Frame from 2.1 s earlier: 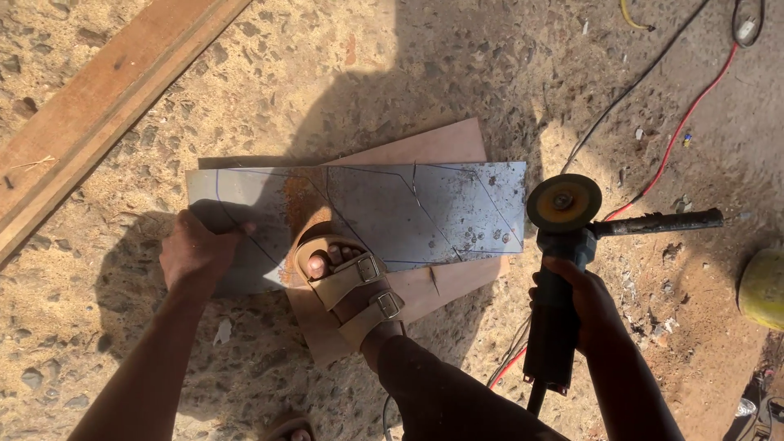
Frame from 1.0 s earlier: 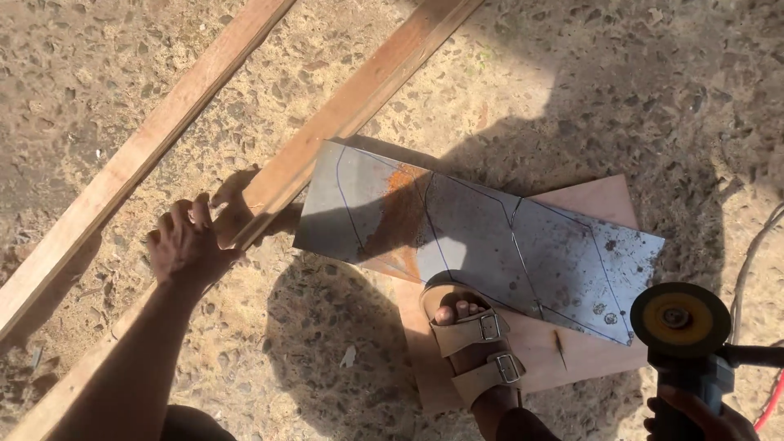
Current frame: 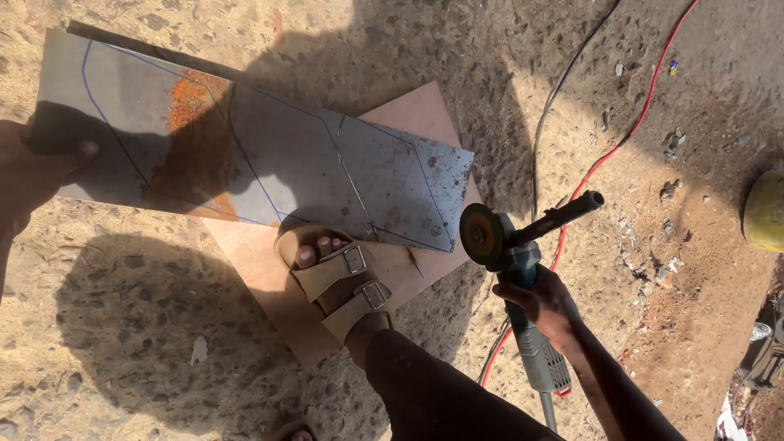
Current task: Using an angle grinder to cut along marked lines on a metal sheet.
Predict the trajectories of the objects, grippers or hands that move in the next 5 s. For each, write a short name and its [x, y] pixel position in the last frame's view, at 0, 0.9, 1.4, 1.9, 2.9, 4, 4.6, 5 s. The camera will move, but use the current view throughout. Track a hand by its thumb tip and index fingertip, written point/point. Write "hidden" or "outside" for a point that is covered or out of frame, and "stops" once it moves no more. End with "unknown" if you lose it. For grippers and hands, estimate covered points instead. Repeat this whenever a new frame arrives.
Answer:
angle grinder: [521, 284] [515, 279] [514, 273] [511, 273] [520, 270] [517, 269] stops
left hand: [89, 147]/[76, 147] [104, 151]/[89, 137] unknown
right hand: [498, 287]/[510, 287] [496, 287]/[509, 274] [495, 283]/[507, 271] [492, 282]/[507, 272] [506, 278]/[506, 269] [501, 285]/[514, 275] [495, 287]/[512, 274] [493, 285]/[508, 270]

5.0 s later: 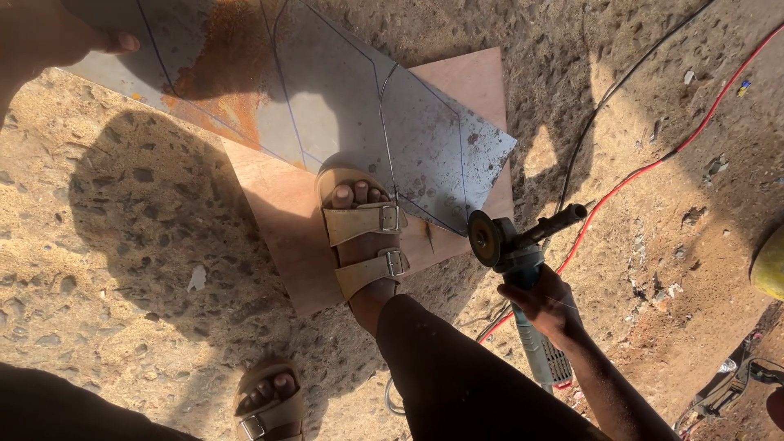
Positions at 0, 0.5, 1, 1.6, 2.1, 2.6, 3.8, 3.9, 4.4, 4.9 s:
angle grinder: [524, 278] [524, 270] [526, 264] [526, 256] [529, 250] [529, 240] [528, 208] [528, 203] [528, 195] [528, 227]
rusty marked metal sheet: [298, 83] [299, 89] [301, 92] [301, 98] [305, 104] stops
left hand: [131, 47]/[100, 15] [136, 52]/[98, 20] [141, 57]/[95, 18] [150, 69]/[94, 6] [156, 76]/outside [157, 77]/outside [164, 83]/[100, 59] [163, 82]/[99, 58] [162, 83]/[100, 63] [162, 77]/[95, 52]
right hand: [503, 290]/[520, 278] [505, 283]/[520, 274] [504, 277]/[520, 267] [505, 270]/[517, 262] [507, 265]/[521, 255] [507, 257]/[523, 248] [505, 224]/[523, 216] [504, 219]/[522, 212] [505, 212]/[521, 205] [507, 243]/[522, 236]

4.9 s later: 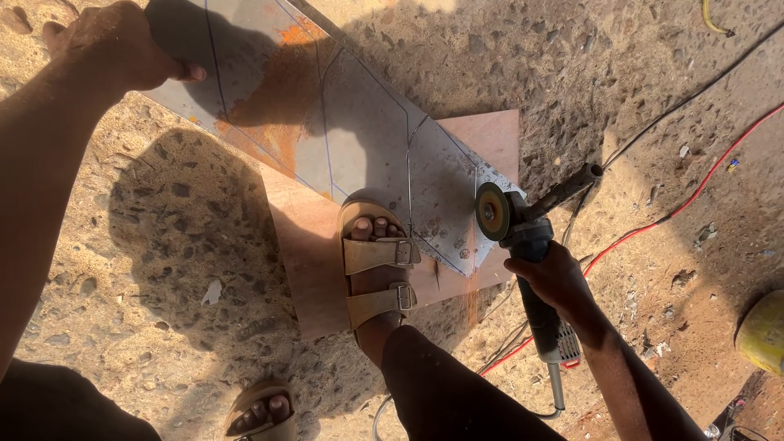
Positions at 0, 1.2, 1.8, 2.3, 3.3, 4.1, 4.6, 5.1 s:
angle grinder: [529, 254] [526, 332] [519, 304] [520, 307] [567, 349] [537, 319] [531, 316] [534, 310]
rusty marked metal sheet: [331, 120] hidden [325, 106] [328, 109] [343, 90] [337, 124] [339, 122] [344, 119]
right hand: [509, 266]/[522, 262] [508, 344]/[522, 344] [498, 315]/[512, 308] [499, 319]/[507, 315] [541, 366]/[542, 357] [515, 324]/[533, 323] [510, 326]/[527, 323] [513, 324]/[524, 326]

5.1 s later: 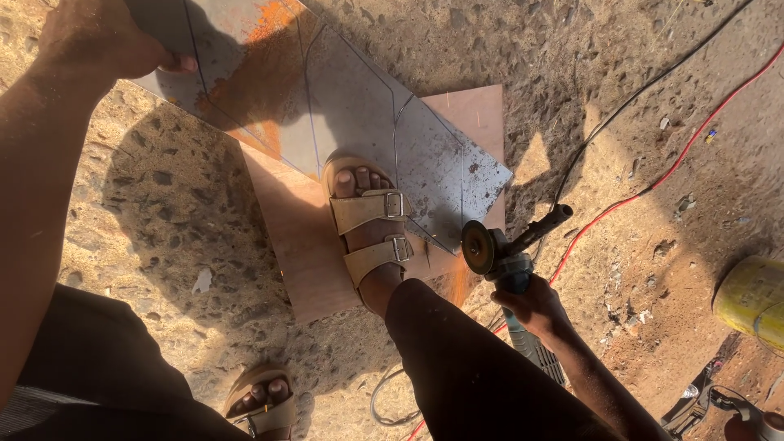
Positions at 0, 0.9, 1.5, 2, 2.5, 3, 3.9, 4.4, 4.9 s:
angle grinder: [514, 284] [515, 284] [528, 324] [523, 280] [515, 277] [518, 275] [519, 274] [519, 274] [530, 316]
rusty marked metal sheet: [315, 103] [315, 100] [317, 106] [310, 96] [304, 87] [308, 101] [315, 105] [318, 105] [316, 113]
left hand: [190, 66]/[143, 25] [186, 60]/[138, 3] [184, 71]/[97, 14] unknown
right hand: [494, 298]/[505, 301] [498, 302]/[508, 301] [507, 338]/[518, 330] [501, 290]/[515, 286] [495, 289]/[511, 283] [499, 288]/[511, 288] [501, 287]/[513, 290] [502, 291]/[514, 292] [509, 330]/[521, 326]

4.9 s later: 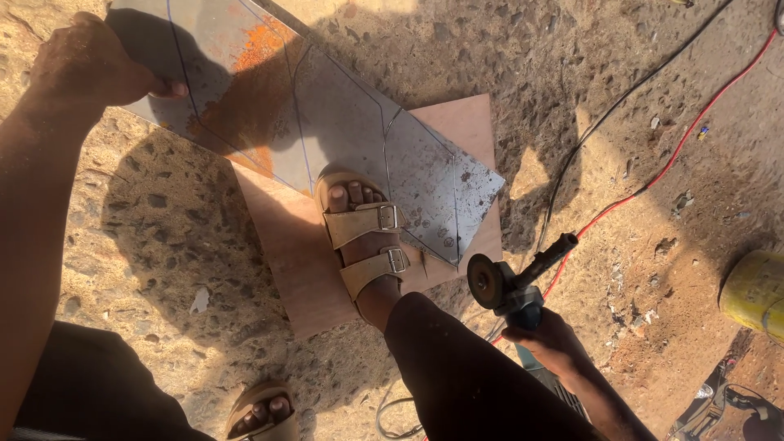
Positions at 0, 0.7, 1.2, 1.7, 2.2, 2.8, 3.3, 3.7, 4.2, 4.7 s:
angle grinder: [524, 320] [511, 269] [510, 267] [511, 263] [511, 266] [514, 266] [506, 256] [506, 254] stops
left hand: [176, 94]/[85, 39] [174, 87]/[117, 27] [181, 83]/[138, 40] [183, 90]/[129, 24] [184, 87]/[126, 24] [177, 86]/[135, 44] [178, 86]/[135, 40] [177, 87]/[135, 45] [181, 90]/[130, 33] [182, 91]/[129, 24]
right hand: [504, 335]/[516, 330] [491, 282]/[502, 280] [491, 282]/[501, 279] [493, 280]/[499, 278] [494, 285]/[506, 284] [493, 286]/[508, 281] [486, 273]/[498, 269] stops

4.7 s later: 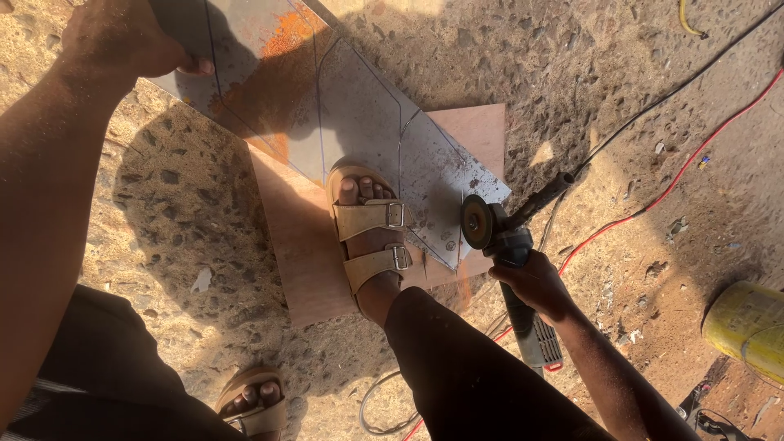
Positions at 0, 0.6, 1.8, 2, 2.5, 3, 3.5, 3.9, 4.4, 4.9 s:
angle grinder: [512, 257] [513, 274] [514, 250] [513, 248] [515, 245] [513, 248] [509, 291] [517, 247] [514, 235] [513, 231]
left hand: [207, 71]/outside [208, 70]/[163, 7] [209, 71]/[166, 7] [211, 68]/[174, 17] [210, 71]/[167, 13] [205, 74]/[160, 7] [205, 66]/outside [207, 73]/outside stops
right hand: [495, 276]/[501, 273] [494, 294]/[503, 294] [495, 267]/[504, 264] [494, 266]/[502, 263] [495, 262]/[503, 259] [495, 264]/[500, 261] [493, 303]/[497, 303] [495, 261]/[501, 259] [490, 251]/[504, 249] [489, 247]/[500, 246]

